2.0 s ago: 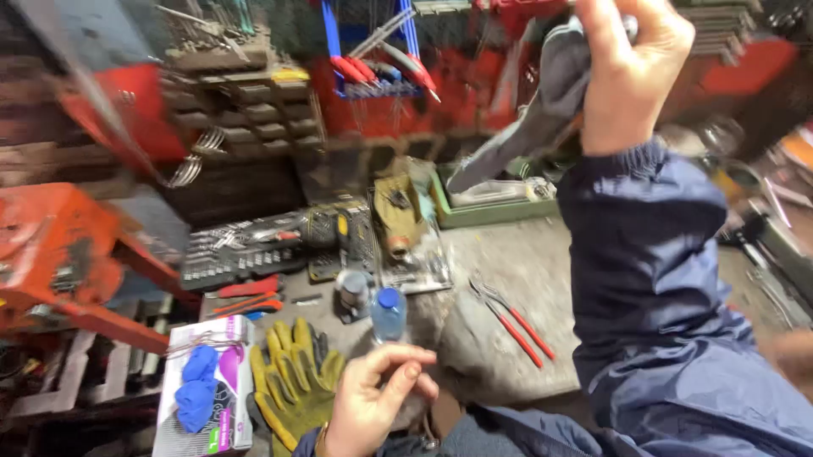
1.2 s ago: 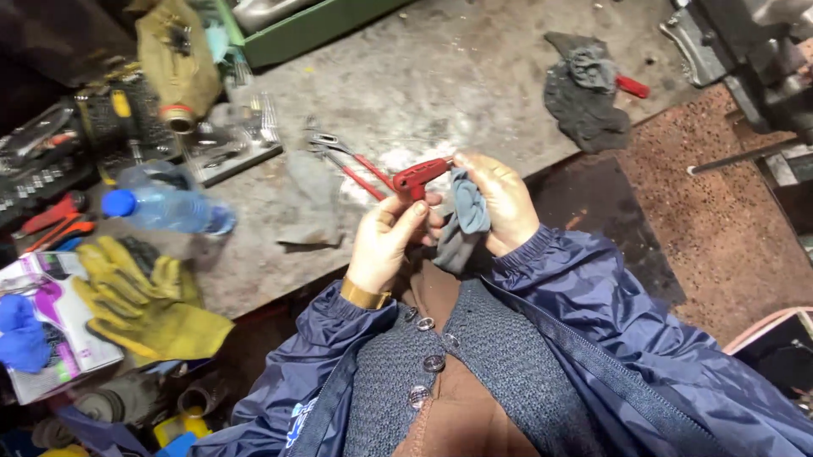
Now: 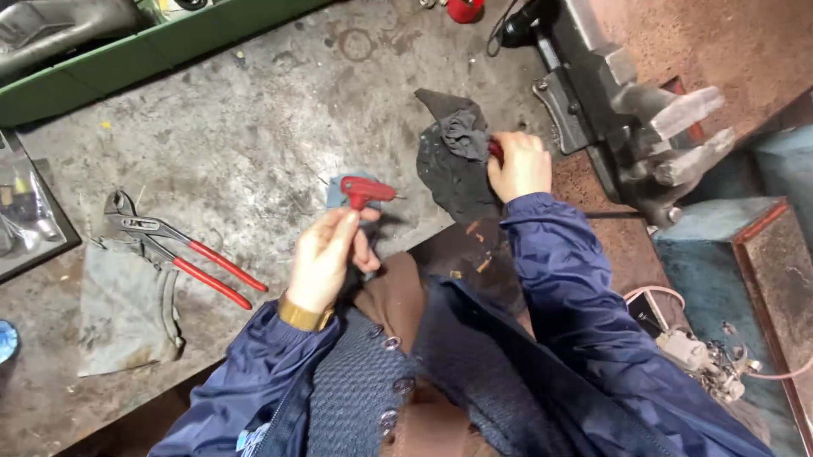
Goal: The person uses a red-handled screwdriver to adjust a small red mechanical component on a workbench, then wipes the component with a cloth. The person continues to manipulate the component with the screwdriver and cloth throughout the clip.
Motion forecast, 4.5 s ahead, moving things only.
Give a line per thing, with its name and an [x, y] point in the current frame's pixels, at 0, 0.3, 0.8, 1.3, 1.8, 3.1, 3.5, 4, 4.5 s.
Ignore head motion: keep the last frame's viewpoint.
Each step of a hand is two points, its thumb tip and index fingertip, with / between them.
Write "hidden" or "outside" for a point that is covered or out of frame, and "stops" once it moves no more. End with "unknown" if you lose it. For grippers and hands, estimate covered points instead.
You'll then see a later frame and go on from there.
red T-handle hex key: [362, 190] [378, 164] [415, 165] [434, 180] [448, 186] [448, 161] [449, 157] [445, 158] [438, 154]
red-handled screwdriver: [494, 149] [502, 139] [545, 144] [563, 167] [580, 159] [582, 173] hidden hidden hidden
gray rag: [464, 135] [471, 119] [504, 131] [507, 124] [515, 127] [515, 148] [481, 134] [500, 148] [480, 154]
left hand: [351, 214]/[371, 214] [368, 186]/[387, 190] [412, 189]/[426, 191] [430, 202]/[443, 202] [445, 209]/[456, 211] [445, 171]/[428, 175] [438, 178]/[423, 173] [430, 171]/[418, 175] [430, 173]/[418, 170]
right hand: [492, 160]/[495, 139] [496, 159]/[496, 146] [518, 158]/[509, 149] [544, 181]/[538, 174] [551, 170]/[542, 163] [527, 175]/[528, 161] [491, 151]/[493, 128] [509, 169]/[505, 157] [482, 183]/[476, 175]

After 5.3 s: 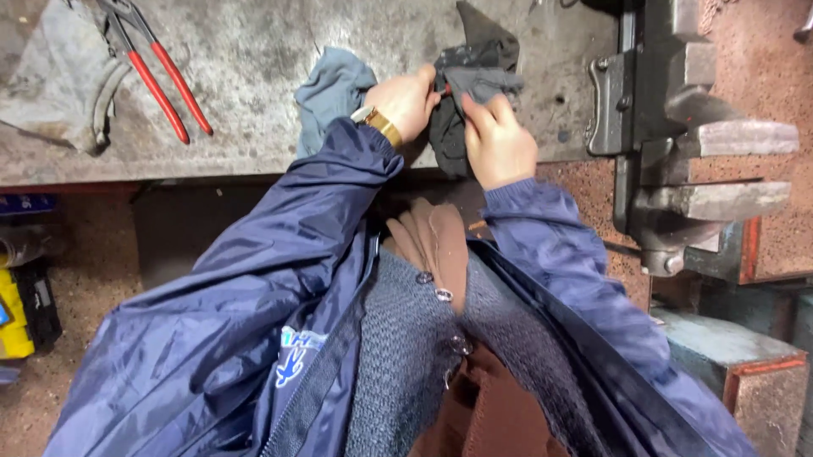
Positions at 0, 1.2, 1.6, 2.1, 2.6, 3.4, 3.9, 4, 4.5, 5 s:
gray rag: [480, 84] [474, 71] [468, 73] [467, 74] [482, 73] [500, 101] [498, 92] [495, 89] [490, 82] [487, 80]
left hand: [436, 94]/[426, 83] [437, 94]/[426, 82] [438, 95]/[424, 83] [437, 92]/[424, 80] [437, 92]/[427, 80] [436, 92]/[424, 81] [437, 87]/[429, 62] [460, 104]/[441, 60] [462, 113]/[453, 65] [457, 116]/[456, 61]
right hand: [469, 119]/[464, 100] [466, 105]/[461, 86] [474, 103]/[465, 89] [476, 105]/[465, 90] [475, 108]/[472, 86] [493, 137]/[488, 117] [501, 117]/[498, 103] [503, 112]/[500, 91] [494, 104]/[486, 89] [502, 96]/[492, 86]

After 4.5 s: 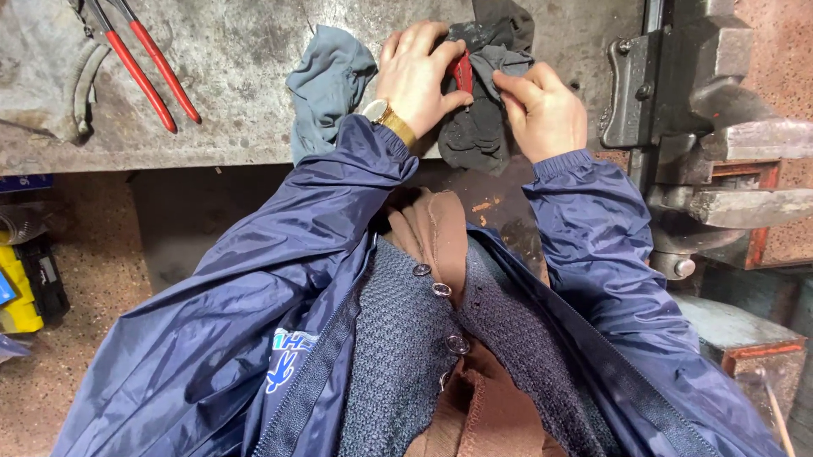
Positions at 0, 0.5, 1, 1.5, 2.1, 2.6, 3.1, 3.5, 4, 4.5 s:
right hand: [505, 91]/[496, 75] [513, 83]/[503, 72] [516, 65]/[501, 55] [522, 66]/[512, 56] [513, 60]/[503, 53] [509, 70]/[498, 63] [513, 85]/[503, 76] [513, 92]/[502, 79] [511, 97]/[497, 82] [506, 98]/[493, 84]

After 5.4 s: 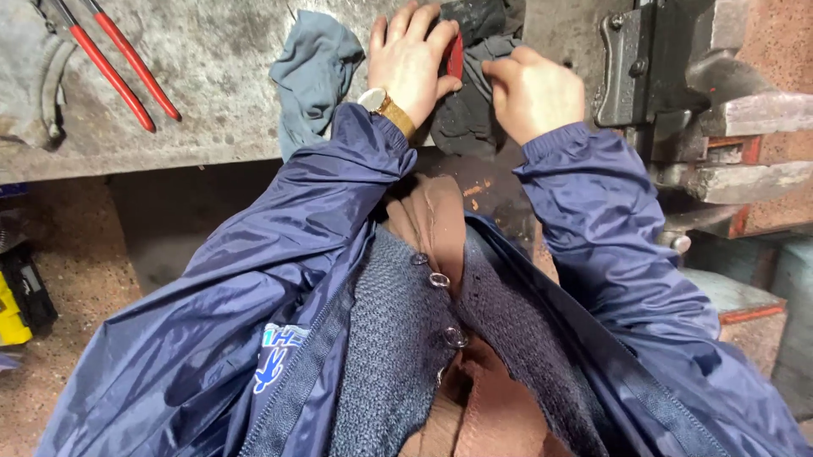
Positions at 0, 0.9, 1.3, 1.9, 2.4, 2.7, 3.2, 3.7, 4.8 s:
gray rag: [486, 58] [480, 52] [477, 54] [479, 54] [480, 50] [486, 57] [486, 60] [497, 60] [503, 65]
right hand: [497, 79]/[485, 66] [503, 54]/[486, 49] [502, 58]/[492, 56] [498, 52]/[491, 54] [500, 49]/[500, 53] [500, 74]/[490, 64] [497, 83]/[487, 74] [487, 98]/[481, 84] [480, 108]/[479, 106]

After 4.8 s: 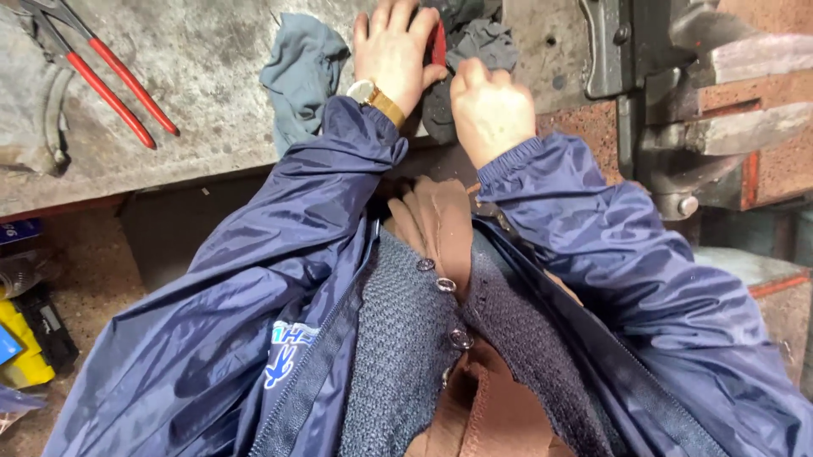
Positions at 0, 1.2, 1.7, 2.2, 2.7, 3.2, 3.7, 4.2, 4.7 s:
gray rag: [485, 44] [486, 43] [492, 49] [497, 50] [491, 48] [472, 42] stops
left hand: [442, 76]/[434, 17] [442, 73]/[434, 21] [442, 77]/[436, 13] [445, 91]/[435, 10] [425, 65]/[416, 1] [419, 48]/[415, 41] [413, 41]/[415, 42] stops
right hand: [468, 89]/[467, 88] [470, 85]/[467, 58] [503, 94]/[489, 72] [500, 95]/[489, 70] [488, 104]/[478, 76] [454, 89]/[443, 58] [449, 78]/[438, 49] [451, 90]/[439, 59] [454, 95]/[441, 62]

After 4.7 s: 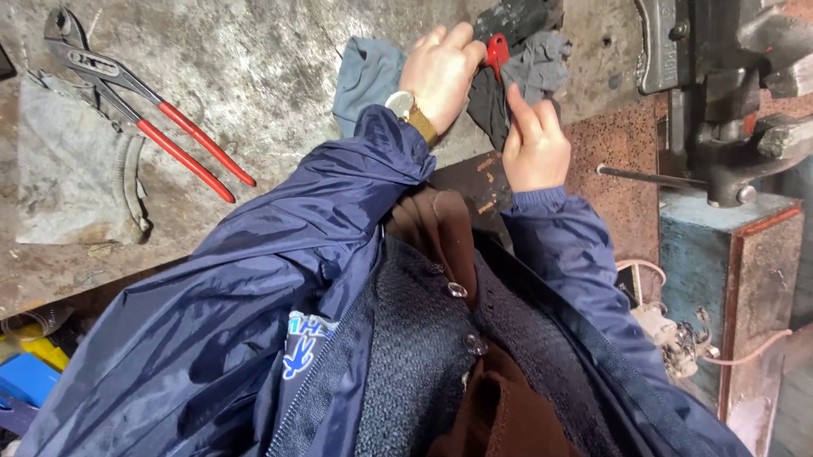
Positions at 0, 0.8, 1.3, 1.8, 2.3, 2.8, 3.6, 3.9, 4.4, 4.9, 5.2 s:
gray rag: [537, 65] [537, 64] [538, 63] [537, 62] [537, 62] [539, 64] [531, 41] [534, 79] [627, 108] [543, 99] [539, 93]
left hand: [470, 64]/[475, 59] [471, 65]/[476, 56] [473, 64]/[475, 58] [475, 65]/[474, 58] [475, 62]/[474, 58] [468, 64]/[475, 56] [469, 65]/[473, 55] [467, 65]/[472, 60] [475, 71]/[489, 41] [487, 70]/[496, 41] [484, 70]/[494, 40]
right hand: [521, 116]/[511, 88] [522, 112]/[510, 86] [521, 109]/[511, 83] [521, 108]/[511, 81] [521, 111]/[508, 83] [522, 110]/[516, 88] [509, 71]/[504, 41] [515, 131]/[512, 102] [645, 151]/[656, 119] [518, 119]/[514, 85] [516, 112]/[508, 80]

